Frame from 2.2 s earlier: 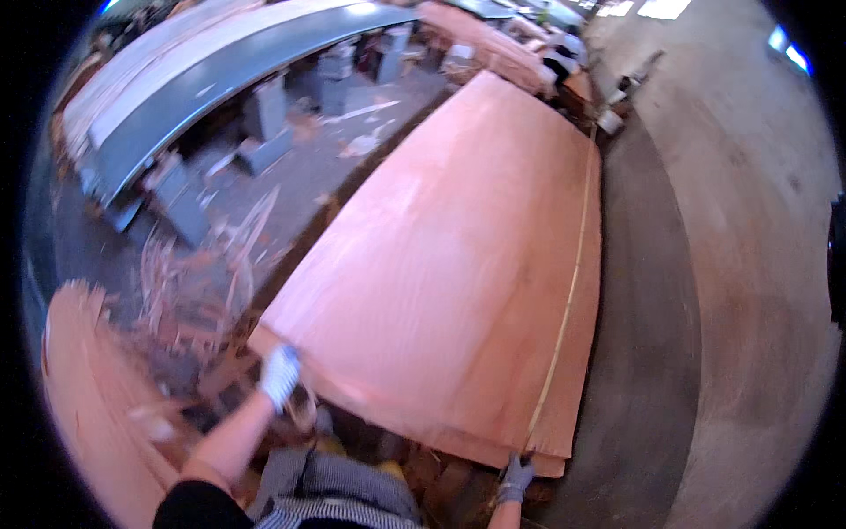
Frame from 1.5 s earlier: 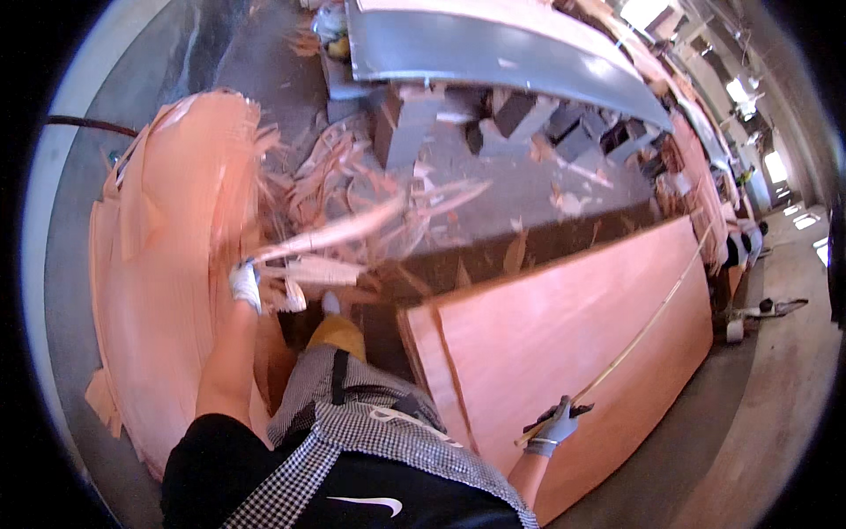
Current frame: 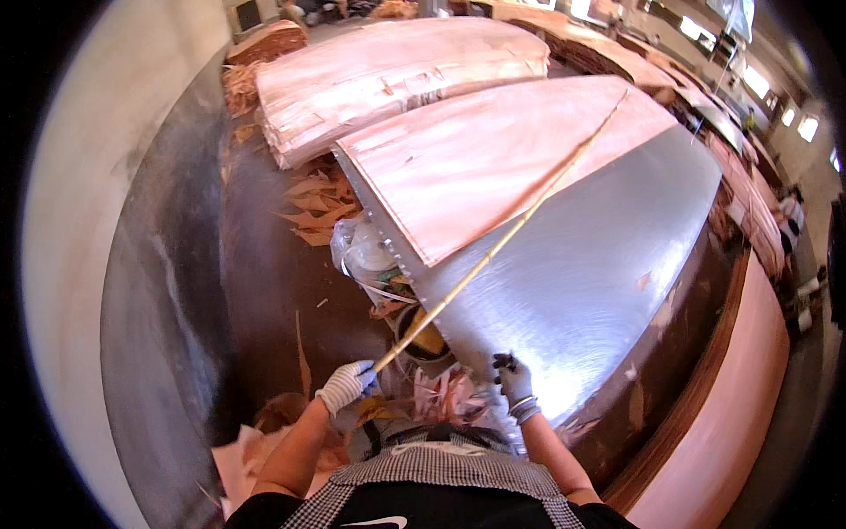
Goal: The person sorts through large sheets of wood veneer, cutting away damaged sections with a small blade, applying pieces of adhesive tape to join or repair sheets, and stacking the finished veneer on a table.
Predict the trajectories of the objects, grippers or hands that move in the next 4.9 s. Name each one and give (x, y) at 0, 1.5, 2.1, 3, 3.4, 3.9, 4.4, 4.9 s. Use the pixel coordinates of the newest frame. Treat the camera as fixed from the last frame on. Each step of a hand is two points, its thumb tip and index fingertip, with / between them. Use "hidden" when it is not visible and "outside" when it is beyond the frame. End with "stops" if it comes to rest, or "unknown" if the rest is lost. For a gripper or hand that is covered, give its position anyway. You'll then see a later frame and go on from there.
long bamboo stick: (509, 235) (461, 136) (374, 210) (372, 170) hidden hidden hidden (487, 409)
large split veneer sheet: (496, 152) (467, 150) (443, 132) (413, 105) (435, 112) (463, 137) (506, 147) (527, 173)
small black knife: (504, 360) (423, 254) hidden hidden hidden hidden hidden hidden
left hand: (374, 374)/(377, 365) (422, 217)/(426, 226) (365, 143)/(368, 146) (348, 140)/(354, 142) (376, 153)/(381, 159) (347, 213)/(351, 217) (400, 251)/(405, 258) (420, 275)/(420, 292)
right hand: (500, 364)/(496, 356) (437, 248)/(436, 247) (349, 214)/(352, 208) (388, 134)/(380, 142) (435, 233)/(432, 237) (434, 352)/(429, 355) (490, 395)/(486, 400) (442, 455)/(447, 458)

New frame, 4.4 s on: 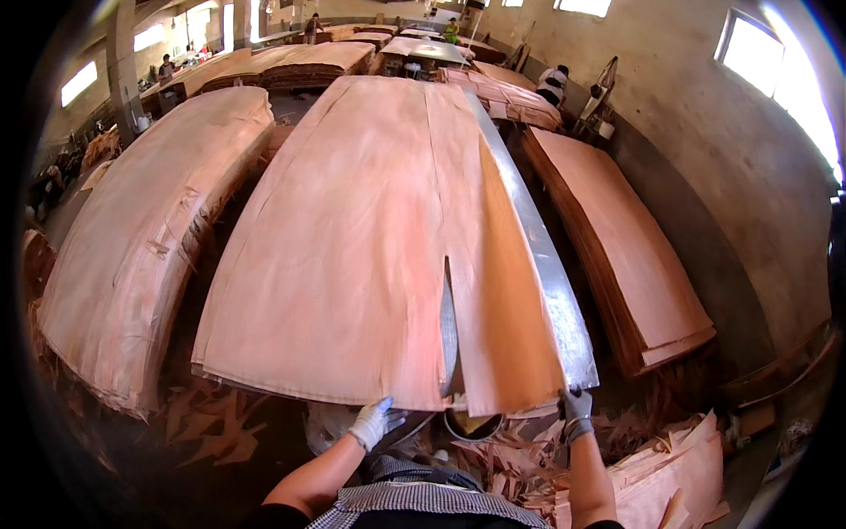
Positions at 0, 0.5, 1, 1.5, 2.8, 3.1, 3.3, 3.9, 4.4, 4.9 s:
long bamboo stick: hidden (575, 396) (564, 385) (611, 377) (401, 199) stops
large split veneer sheet: (383, 231) (416, 241) (427, 245) (449, 251) (475, 278) stops
veneer patch piece: hidden hidden hidden hidden outside outside outside hidden (699, 428) (563, 291)
left hand: (389, 398)/(393, 398) (425, 395)/(431, 403) (455, 395)/(443, 370) (479, 400)/(465, 375) (402, 382)/(412, 358) (403, 380)/(409, 362) (445, 426)/(462, 409) (611, 512)/(634, 487) (651, 431)/(647, 428) (546, 229)/(535, 224)
right hand: (561, 390)/(563, 395) (567, 442)/(568, 440) (557, 401)/(558, 402) (606, 393)/(609, 394) (496, 499)/(498, 497) outside outside outside (616, 521)/(630, 513) outside

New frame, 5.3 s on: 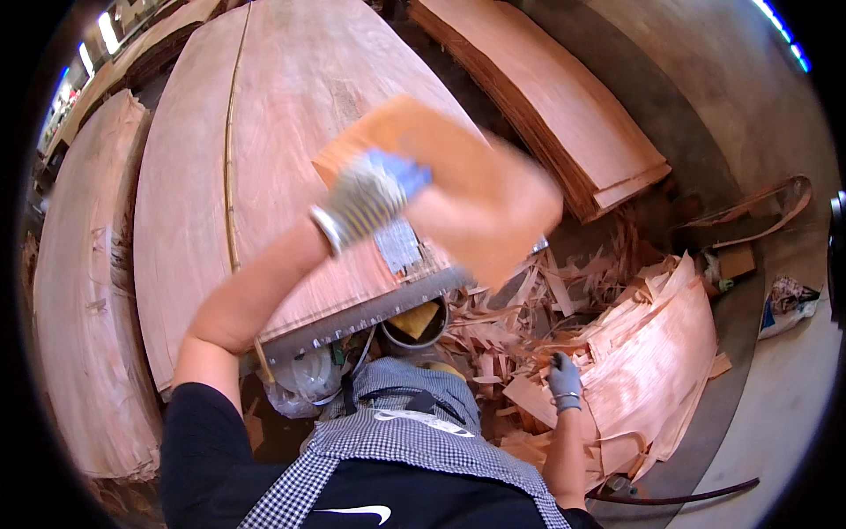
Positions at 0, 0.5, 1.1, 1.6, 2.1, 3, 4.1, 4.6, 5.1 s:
veneer patch piece: (443, 172) (447, 200) (382, 160) (376, 172) (385, 198) (381, 192) (389, 199) (368, 165) (368, 165)
small black knife: hidden hidden hidden (465, 237) (481, 251) (466, 254) (391, 216) (392, 234) (352, 113)
left hand: (400, 194)/(419, 173) (450, 221)/(460, 208) (344, 124)/(340, 131) (335, 153)/(322, 133) (338, 154)/(329, 138) (336, 166)/(323, 145) (377, 178)/(375, 154) (340, 117)/(342, 107) (335, 107)/(338, 97)
right hand: (555, 362)/(556, 355) (567, 271)/(567, 261) (452, 235)/(454, 226) (457, 244)/(470, 234) (472, 257)/(487, 251) (459, 257)/(468, 255) (387, 217)/(390, 227) (388, 237)/(390, 239) (352, 117)/(357, 121)

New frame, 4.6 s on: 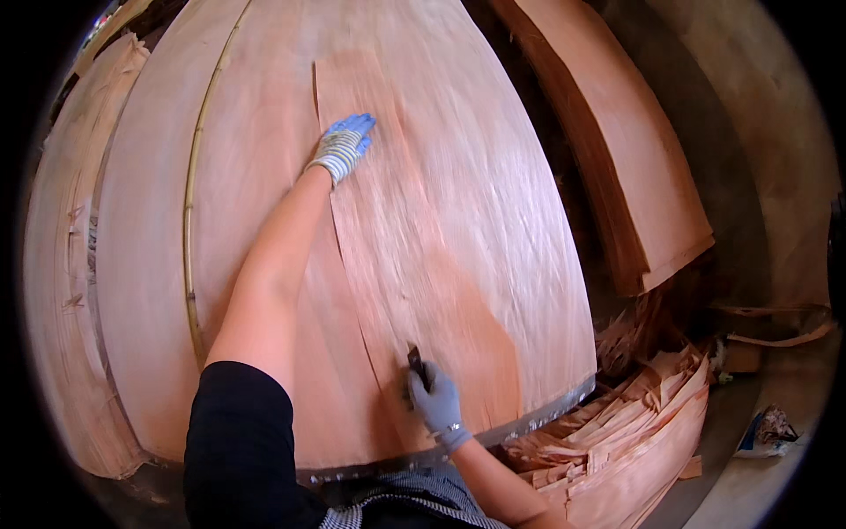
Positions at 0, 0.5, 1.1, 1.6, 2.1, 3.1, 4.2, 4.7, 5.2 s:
small black knife: (418, 365) (382, 140) (356, 238) (367, 290) (366, 222) (371, 111) (501, 479) (432, 377) (435, 387)
long curling veneer offcut: hidden hidden hidden hidden hidden hidden (488, 336) (488, 336) (502, 284)
left hand: (365, 138)/(371, 120) (361, 118)/(368, 102) (349, 115)/(363, 93) (405, 206)/(403, 175) (404, 207)/(401, 179) (368, 127)/(370, 94) (439, 209)/(436, 178) (437, 211)/(434, 180) (425, 195)/(418, 166)
right hand: (413, 374)/(414, 370) (385, 151)/(391, 155) (363, 254)/(373, 253) (378, 306)/(385, 303) (453, 518)/(457, 504) (383, 122)/(385, 122) (498, 482)/(506, 478) (452, 384)/(470, 361) (522, 379)/(530, 372)

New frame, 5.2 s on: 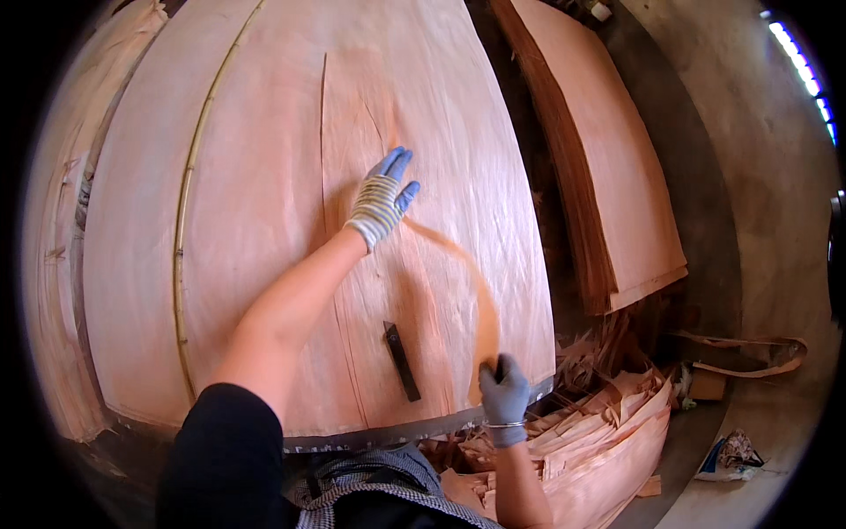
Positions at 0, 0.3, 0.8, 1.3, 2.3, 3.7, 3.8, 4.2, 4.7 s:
long curling veneer offcut: (473, 278) (437, 158) (177, 177) (228, 476) hidden hidden hidden hidden hidden
white tape strip: hidden hidden hidden hidden (289, 490) (360, 472) (363, 443) (403, 418) (411, 420)
left hand: (414, 186)/(411, 160) (358, 161)/(403, 186) unknown
right hand: (484, 368)/(492, 363) (419, 314)/(425, 284) (403, 351)/(403, 336) (398, 445)/(394, 435) (316, 496)/(317, 489) (390, 461)/(391, 457) (399, 428)/(401, 419) (480, 411)/(484, 405) (477, 423)/(476, 413)

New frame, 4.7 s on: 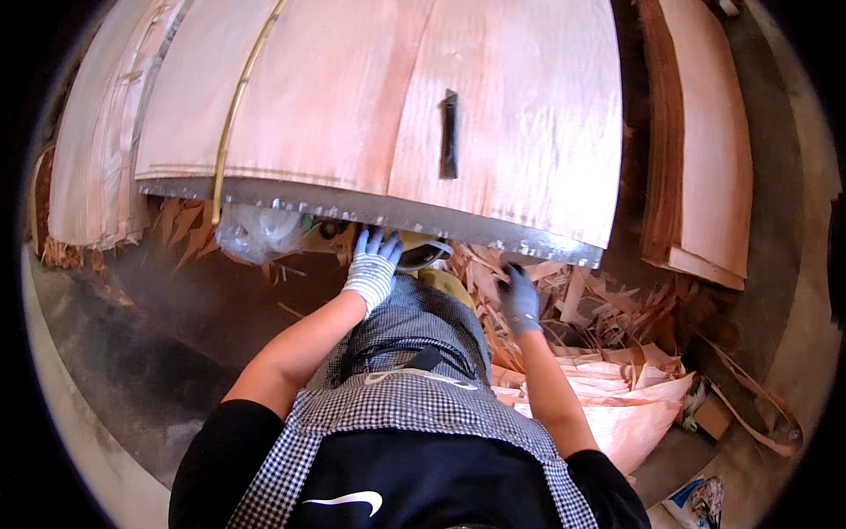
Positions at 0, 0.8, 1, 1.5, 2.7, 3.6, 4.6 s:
white tape strip: (436, 246) (387, 274) (381, 278) (344, 283) hidden (495, 287) (591, 39)
left hand: (395, 278)/(399, 244) (378, 266)/(391, 268) (356, 261)/(368, 261) (339, 292)/(347, 290) (381, 264)/(379, 235) (487, 327)/(502, 299) (471, 18)/(469, 4)
right hand: (503, 285)/(507, 273) (396, 286)/(400, 279) (399, 280)/(406, 273) (435, 244)/(431, 252) (411, 224)/(421, 214) (503, 315)/(510, 313) (577, 12)/(576, 16)

